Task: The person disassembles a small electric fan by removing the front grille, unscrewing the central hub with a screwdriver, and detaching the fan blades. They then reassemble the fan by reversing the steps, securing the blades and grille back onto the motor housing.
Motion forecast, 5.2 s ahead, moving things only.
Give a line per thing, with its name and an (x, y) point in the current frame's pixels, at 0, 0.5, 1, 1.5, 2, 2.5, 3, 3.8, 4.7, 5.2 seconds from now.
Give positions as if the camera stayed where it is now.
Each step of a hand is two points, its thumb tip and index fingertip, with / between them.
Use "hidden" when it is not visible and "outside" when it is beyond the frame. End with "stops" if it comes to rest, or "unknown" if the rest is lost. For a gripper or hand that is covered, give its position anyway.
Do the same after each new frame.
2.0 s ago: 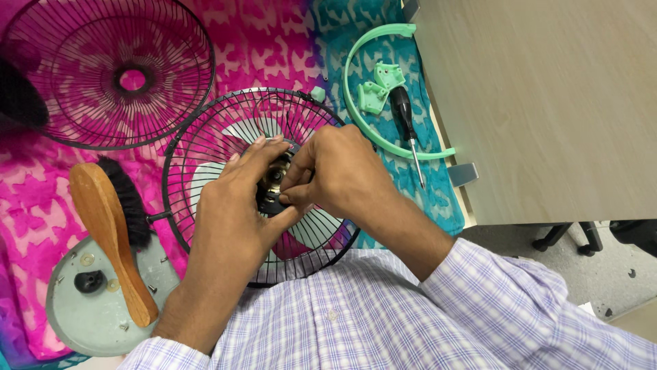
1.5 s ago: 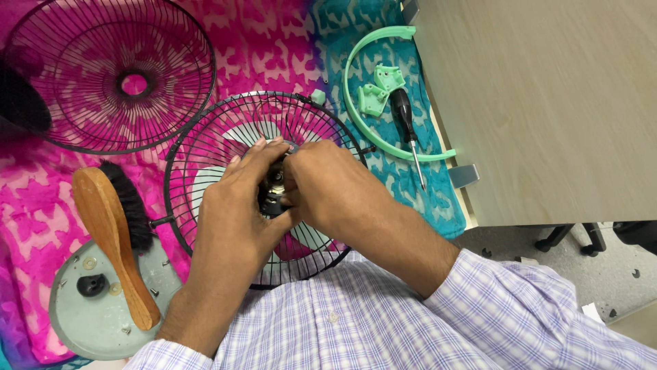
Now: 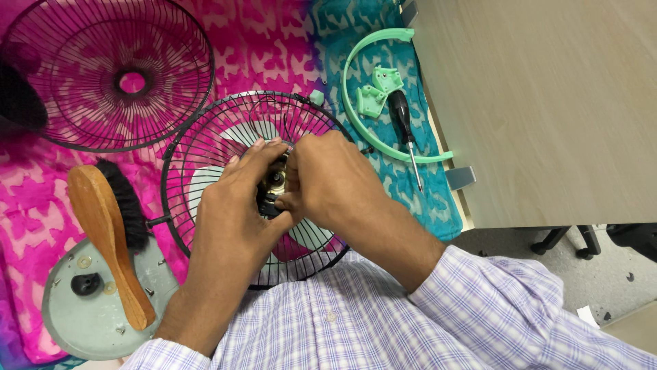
fan motor with mint green blades: (275, 182) (276, 184) (279, 184) (277, 184) (267, 179) (270, 180) (271, 181) (265, 179) stops
left hand: (294, 209)/(283, 146) (300, 209)/(284, 146) (310, 213)/(288, 150) (312, 220)/(287, 150) (273, 196)/(264, 141) (251, 190)/(261, 139) (273, 199)/(267, 145) (284, 202)/(266, 180) (271, 202)/(258, 159) (261, 192)/(262, 157)
right hand: (289, 201)/(296, 183) (297, 193)/(295, 185) (293, 209)/(297, 191) (289, 217)/(315, 168) (287, 211)/(336, 112) (283, 204)/(336, 114) (291, 203)/(327, 108) (303, 186)/(353, 110) stops

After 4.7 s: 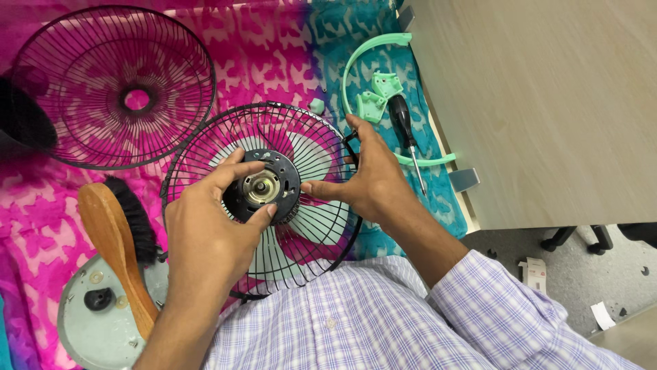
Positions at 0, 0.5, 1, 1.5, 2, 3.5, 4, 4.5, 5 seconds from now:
black wire fan grille with motor mounting plate: (263, 193) (266, 190) (268, 188) (268, 188) (270, 189) (267, 189) (273, 187) (281, 184) (281, 181)
fan motor with mint green blades: (262, 188) (264, 184) (267, 181) (267, 180) (273, 183) (266, 181) (275, 181) (283, 179) (279, 177)
left hand: (271, 211)/(257, 168) (261, 201)/(261, 166) (268, 196)/(258, 157) (281, 202)/(275, 190) (288, 205)/(271, 185) (247, 169)/(233, 177) (229, 158)/(224, 168) (226, 153)/(225, 160) (202, 155)/(204, 163)
right hand: (302, 193)/(350, 116) (305, 190)/(355, 117) (308, 188)/(357, 115) (307, 188)/(357, 113) (312, 194)/(359, 117) (310, 183)/(355, 117) (319, 183)/(355, 125) (328, 178)/(359, 130) (325, 169)/(358, 124)

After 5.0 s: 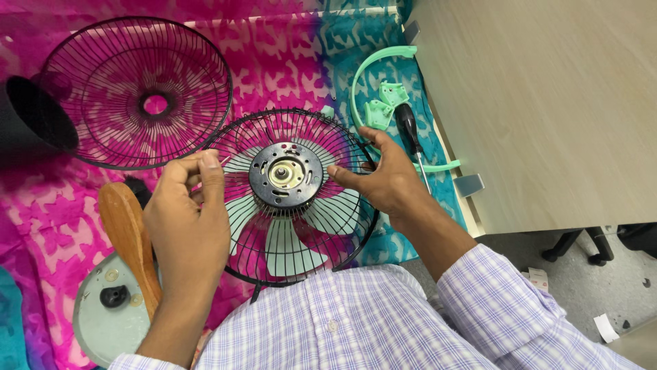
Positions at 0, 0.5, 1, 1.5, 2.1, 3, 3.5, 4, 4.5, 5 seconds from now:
black wire fan grille with motor mounting plate: (285, 185) (288, 186) (297, 192) (292, 194) (287, 188) (333, 163) (421, 164) (428, 173) (395, 190) (349, 192)
fan motor with mint green blades: (284, 181) (291, 182) (295, 187) (289, 192) (280, 193) (304, 167) (356, 159) (349, 160) (332, 153) (317, 150)
small thin metal pin: (224, 161) (191, 173) (187, 178) (168, 195) hidden hidden hidden hidden hidden hidden
left hand: (212, 158)/(213, 166) (178, 172)/(187, 187) (172, 177)/(191, 189) (162, 196)/(180, 202) (195, 208)/(223, 201) (220, 154)/(249, 159) (293, 132)/(306, 151) (306, 142)/(324, 158) (307, 117)/(308, 144) (304, 106)/(296, 129)
right hand: (328, 173)/(360, 130) (336, 177)/(365, 135) (342, 193)/(367, 150) (340, 189)/(350, 139) (306, 207)/(327, 150) (361, 175)/(371, 130) (432, 136)/(394, 140) (441, 145)/(393, 147) (397, 140)/(353, 133) (360, 180)/(338, 179)

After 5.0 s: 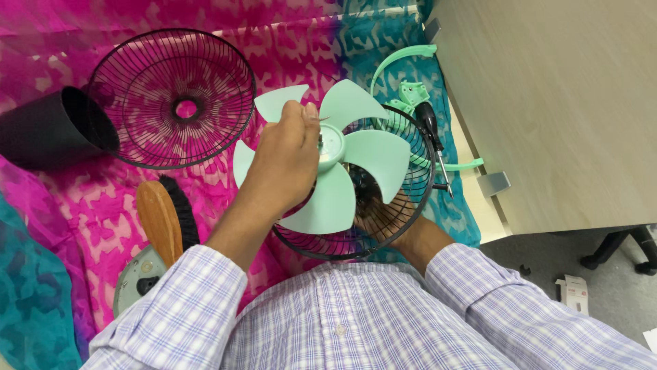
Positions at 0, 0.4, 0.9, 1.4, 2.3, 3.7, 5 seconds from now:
black wire fan grille with motor mounting plate: (359, 189) (358, 181) (359, 181) (352, 184) (320, 186) (311, 184) (271, 130)
fan motor with mint green blades: (328, 152) (315, 153) (336, 150) (317, 144) (317, 144) (341, 144) (321, 111)
left hand: (313, 106)/(307, 130) (294, 115)/(294, 139) (332, 129)/(319, 146) (306, 101)/(300, 118) (260, 207)/(270, 210) (272, 195)/(288, 189) (249, 150)/(239, 145)
right hand: (372, 180)/(349, 181) (418, 186)/(384, 185) (399, 186)/(373, 181) (437, 184)/(451, 161) (359, 156)/(364, 90) (338, 175)/(351, 105) (314, 137)/(336, 86)

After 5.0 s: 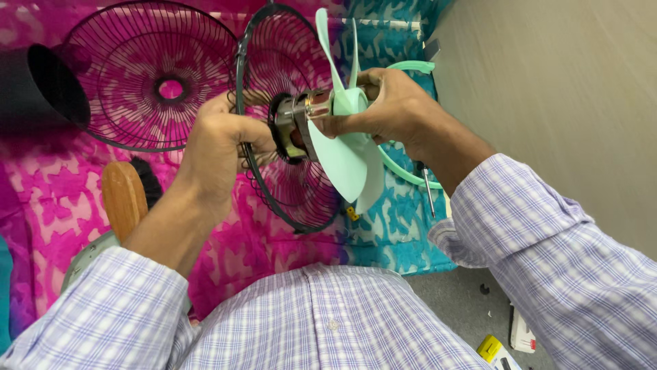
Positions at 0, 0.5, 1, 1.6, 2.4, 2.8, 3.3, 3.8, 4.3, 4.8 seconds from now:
black wire fan grille with motor mounting plate: (285, 121) (308, 108) (302, 138) (295, 165) (312, 171) (306, 190) (302, 174) (288, 182) stops
fan motor with mint green blades: (335, 113) (349, 126) (338, 167) (297, 158) (320, 158) (316, 177) (317, 173) (311, 176) stops
left hand: (265, 136)/(256, 129) (351, 127)/(276, 112) (360, 150)/(310, 147) (346, 199)/(322, 170) (349, 214)/(340, 186) (295, 192)/(231, 121) (205, 153)/(235, 164) (227, 188)/(227, 188) (224, 187)/(225, 191) (223, 184)/(223, 188)
right hand: (328, 135)/(353, 91) (347, 146)/(328, 141) (327, 178)/(305, 182) (342, 200)/(341, 211) (340, 165)/(335, 131) (331, 174)/(389, 140) (331, 151)/(378, 142) (321, 159)/(365, 143) (323, 155)/(362, 140) (327, 144)/(365, 130)

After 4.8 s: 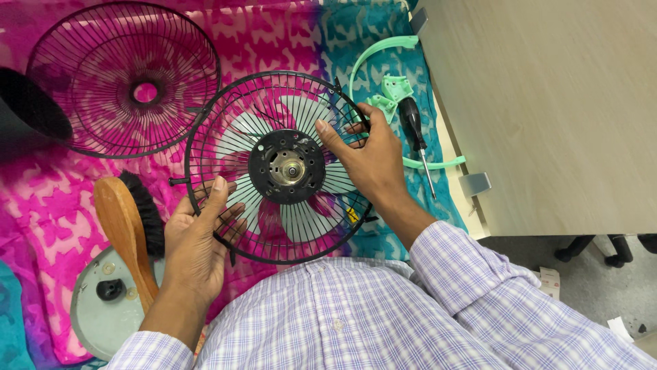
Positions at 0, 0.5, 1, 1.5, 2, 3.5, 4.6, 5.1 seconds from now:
black wire fan grille with motor mounting plate: (282, 168) (295, 174) (303, 170) (295, 166) (294, 166) (297, 179) (286, 171) (279, 171)
left hand: (217, 184)/(220, 187) (241, 205)/(228, 192) (254, 208)/(239, 198) (253, 208)/(242, 205) (252, 207)/(241, 204) (262, 247)/(247, 231) (254, 227)/(244, 224) (249, 230)/(233, 217)
right hand: (318, 128)/(360, 106) (339, 140)/(372, 113) (348, 135)/(376, 108) (333, 123)/(360, 96) (331, 124)/(360, 97) (336, 145)/(367, 97) (310, 128)/(338, 93) (299, 130)/(330, 86)

